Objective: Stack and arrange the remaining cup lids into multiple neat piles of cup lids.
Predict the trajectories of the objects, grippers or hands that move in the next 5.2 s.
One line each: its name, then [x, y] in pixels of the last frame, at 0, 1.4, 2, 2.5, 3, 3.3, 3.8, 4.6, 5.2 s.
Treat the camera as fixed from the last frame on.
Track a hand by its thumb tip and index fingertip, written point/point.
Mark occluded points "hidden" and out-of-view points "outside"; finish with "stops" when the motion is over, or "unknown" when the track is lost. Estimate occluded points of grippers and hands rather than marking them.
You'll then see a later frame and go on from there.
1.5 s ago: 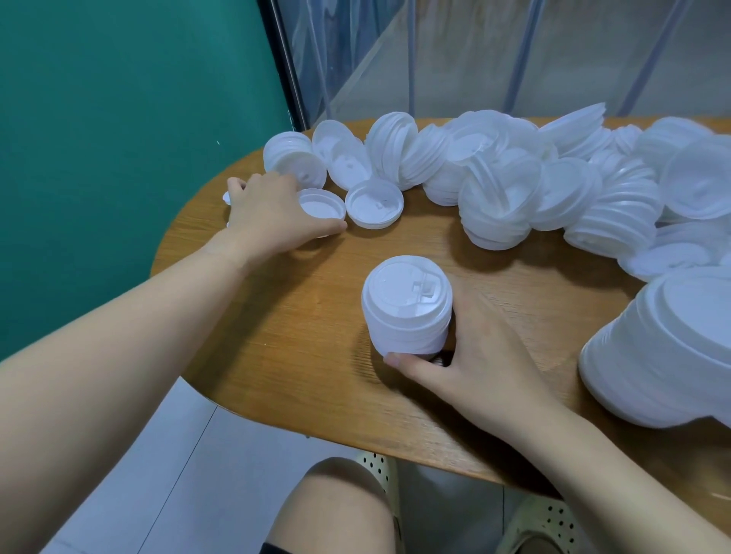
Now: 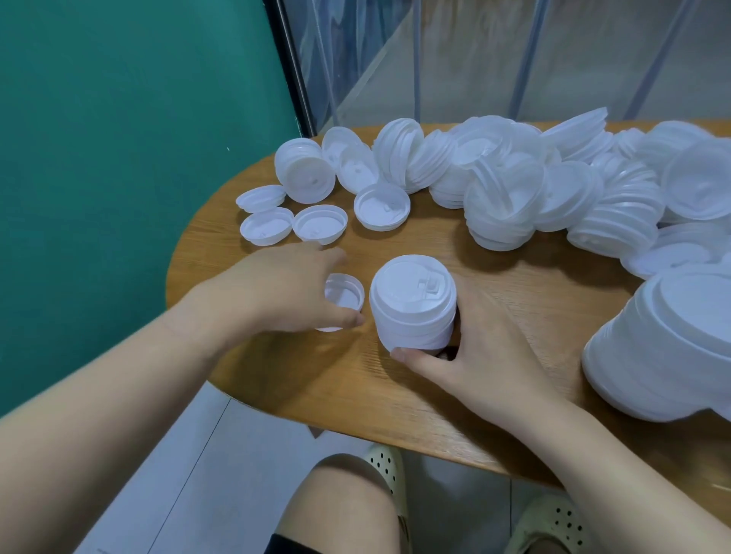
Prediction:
white plastic cup lid: [339, 300] [398, 281] [414, 287] [412, 282] [412, 282] [412, 282] [412, 282] hidden hidden
white plastic cup lid: [320, 224] [320, 224] [320, 224] [320, 224] [332, 216] [329, 212] [352, 191] [415, 262] [419, 274]
left hand: [368, 315]/[350, 256] [416, 315]/[373, 251] [430, 327]/[403, 263] [338, 248]/[324, 234] [355, 229]/[328, 189] [351, 225]/[328, 183] [377, 192]/[339, 162] [430, 292]/[390, 239] [440, 311]/[405, 253]

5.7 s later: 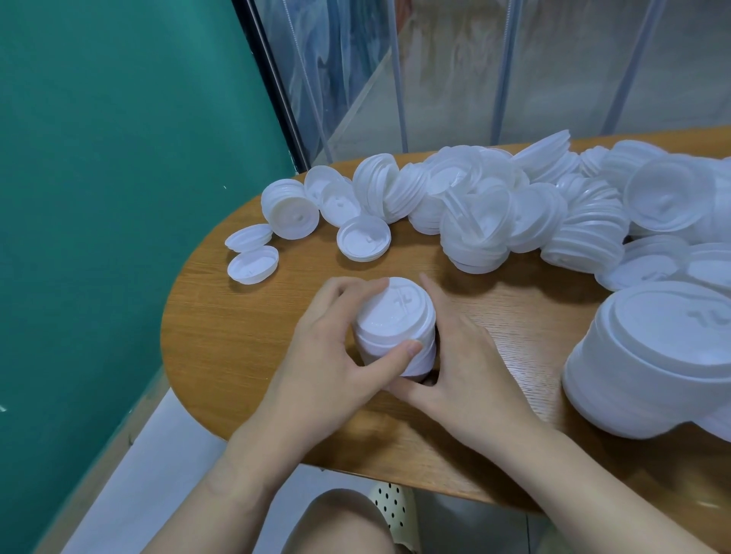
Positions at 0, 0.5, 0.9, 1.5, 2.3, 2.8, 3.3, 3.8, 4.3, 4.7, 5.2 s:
stack of small white cup lids: [399, 340] [401, 340] [396, 339] [396, 336] [397, 336] [397, 336] [397, 333] [397, 334] [416, 315] stops
white plastic cup lid: [252, 264] [252, 264] [252, 264] [259, 260] [301, 307] [301, 244] [388, 293] [388, 301] [410, 282] stops
left hand: [414, 345]/[392, 284] [412, 347]/[395, 289] [319, 288]/[303, 274] [275, 261]/[244, 271] [328, 314]/[295, 288] [326, 250]/[290, 233] [415, 336]/[357, 285] [406, 348]/[364, 292] [364, 256]/[334, 226] [390, 251]/[356, 214] [380, 256]/[342, 216]
right hand: [375, 382]/[411, 281] [375, 381]/[408, 275] [378, 386]/[431, 268] [381, 384]/[404, 309] [383, 383]/[402, 308] [382, 382]/[403, 307] [380, 378]/[399, 309] [380, 379]/[399, 306] [397, 359]/[422, 294] stops

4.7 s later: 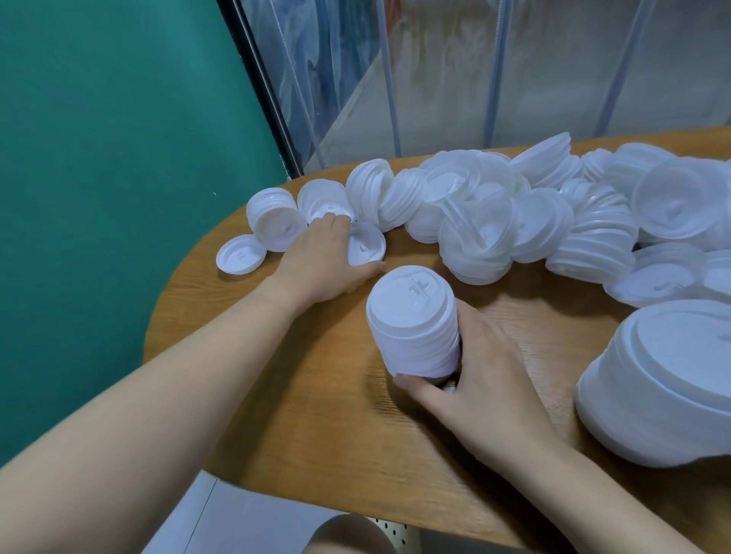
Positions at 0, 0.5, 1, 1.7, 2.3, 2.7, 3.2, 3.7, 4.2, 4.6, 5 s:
white plastic cup lid: [363, 244] [349, 251] [334, 259] [328, 231] [408, 273] [409, 297] [410, 299] [409, 297] [409, 297] [409, 297] hidden
white plastic cup lid: hidden hidden hidden [322, 286] [322, 286] [322, 286] [322, 286] [343, 277] [340, 251] [357, 213] [412, 292]
left hand: [386, 262]/[350, 223] [376, 268]/[335, 226] [352, 288]/[332, 219] [352, 229]/[317, 214] [423, 293]/[383, 261] [429, 335]/[382, 282] [437, 356]/[383, 273] [375, 286]/[334, 247] [375, 244]/[332, 238] [385, 200]/[339, 189] [433, 321]/[373, 269]

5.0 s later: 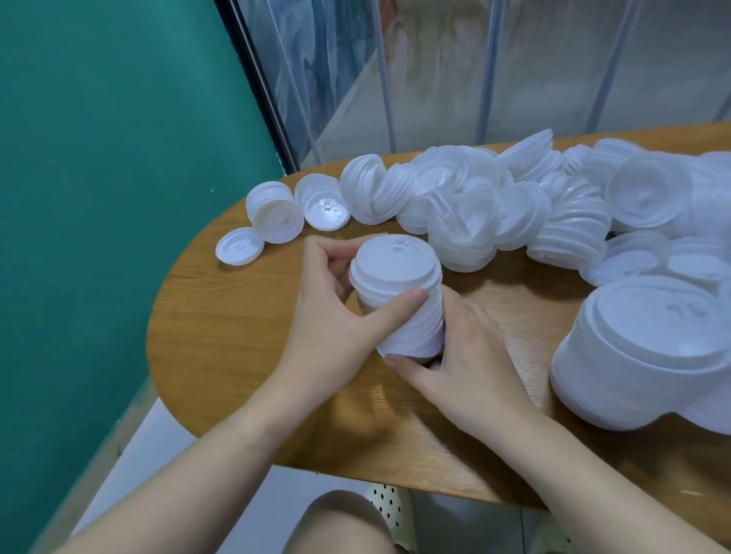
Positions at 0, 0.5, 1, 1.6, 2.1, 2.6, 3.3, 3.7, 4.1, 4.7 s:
white plastic cup lid: [395, 264] [381, 264] [398, 280] [400, 276] [395, 280] stops
left hand: [418, 298]/[365, 253] [389, 278]/[363, 242] [414, 308]/[380, 260] [426, 312]/[384, 250] [419, 309]/[386, 254] [416, 315]/[385, 252] [415, 309]/[394, 255] [419, 327]/[389, 249] [311, 248]/[296, 230] [267, 250]/[231, 239]
right hand: [389, 358]/[414, 300] [387, 356]/[415, 298] [386, 356]/[413, 295] [387, 357]/[415, 294] [383, 358]/[420, 274] [396, 324]/[408, 269] [385, 337]/[406, 277] [383, 355]/[404, 283] [384, 355]/[405, 285] [385, 358]/[400, 291]

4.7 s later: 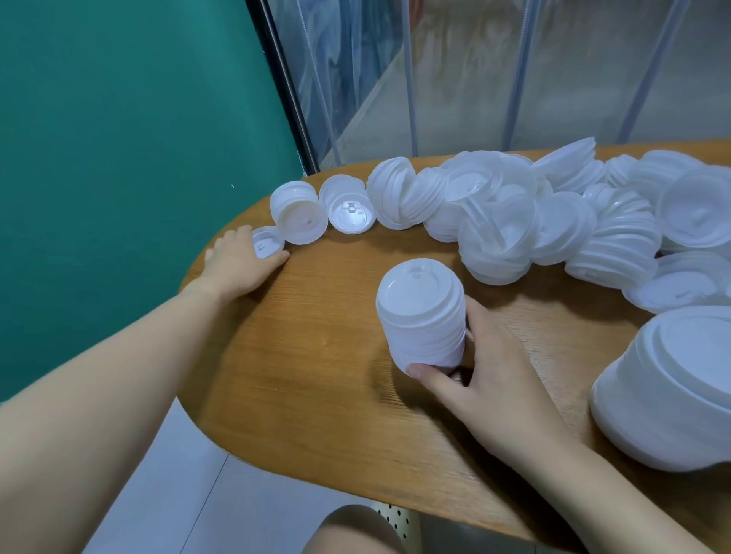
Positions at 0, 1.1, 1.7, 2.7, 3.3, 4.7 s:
stack of small white cup lids: [423, 324] [432, 335] [429, 331] [428, 328] [431, 329] [450, 334]
white plastic cup lid: [265, 242] [345, 253] [331, 279] [423, 294] [428, 296] [448, 297]
left hand: [289, 251]/[253, 237] [309, 239]/[317, 205] [369, 272]/[301, 279] [460, 320]/[405, 264] [467, 332]/[414, 270] [450, 229]/[478, 188]
right hand: [412, 374]/[430, 303] [420, 383]/[441, 324] [412, 381]/[433, 308] [416, 372]/[431, 313] [418, 370]/[433, 311] [438, 383]/[462, 327]

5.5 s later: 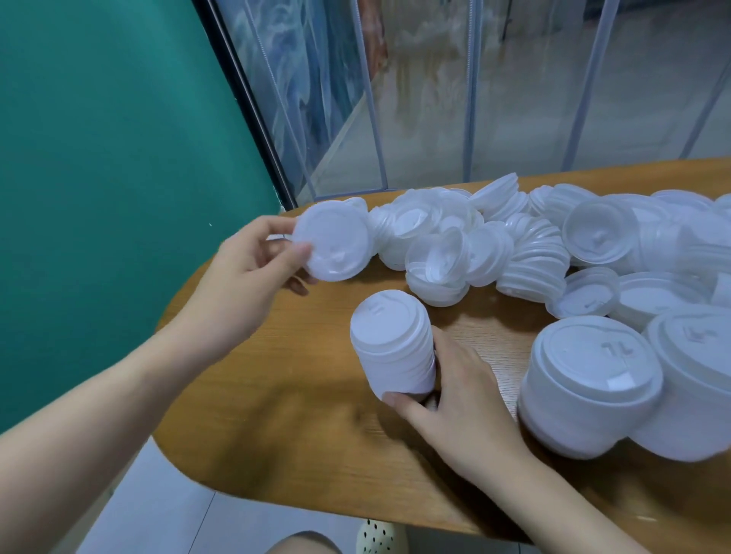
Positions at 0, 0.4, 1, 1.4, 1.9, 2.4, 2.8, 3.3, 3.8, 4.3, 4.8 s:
translucent white cup lid: [333, 240] [367, 307] [387, 318] [387, 318] [394, 319] [394, 319] [394, 319] [394, 319] [394, 319] hidden hidden
translucent white cup lid: hidden hidden hidden hidden [429, 261] [429, 263] [408, 271] [332, 286] [353, 289] [388, 307] [391, 315]
left hand: [304, 246]/[312, 238] [338, 302]/[345, 304] [363, 306]/[359, 308] [409, 341]/[386, 287] [378, 276]/[386, 274] [416, 285]/[418, 277] [394, 285]/[383, 282] [333, 295]/[324, 291] [329, 276]/[322, 289] [370, 294]/[357, 313] [389, 298]/[379, 279]

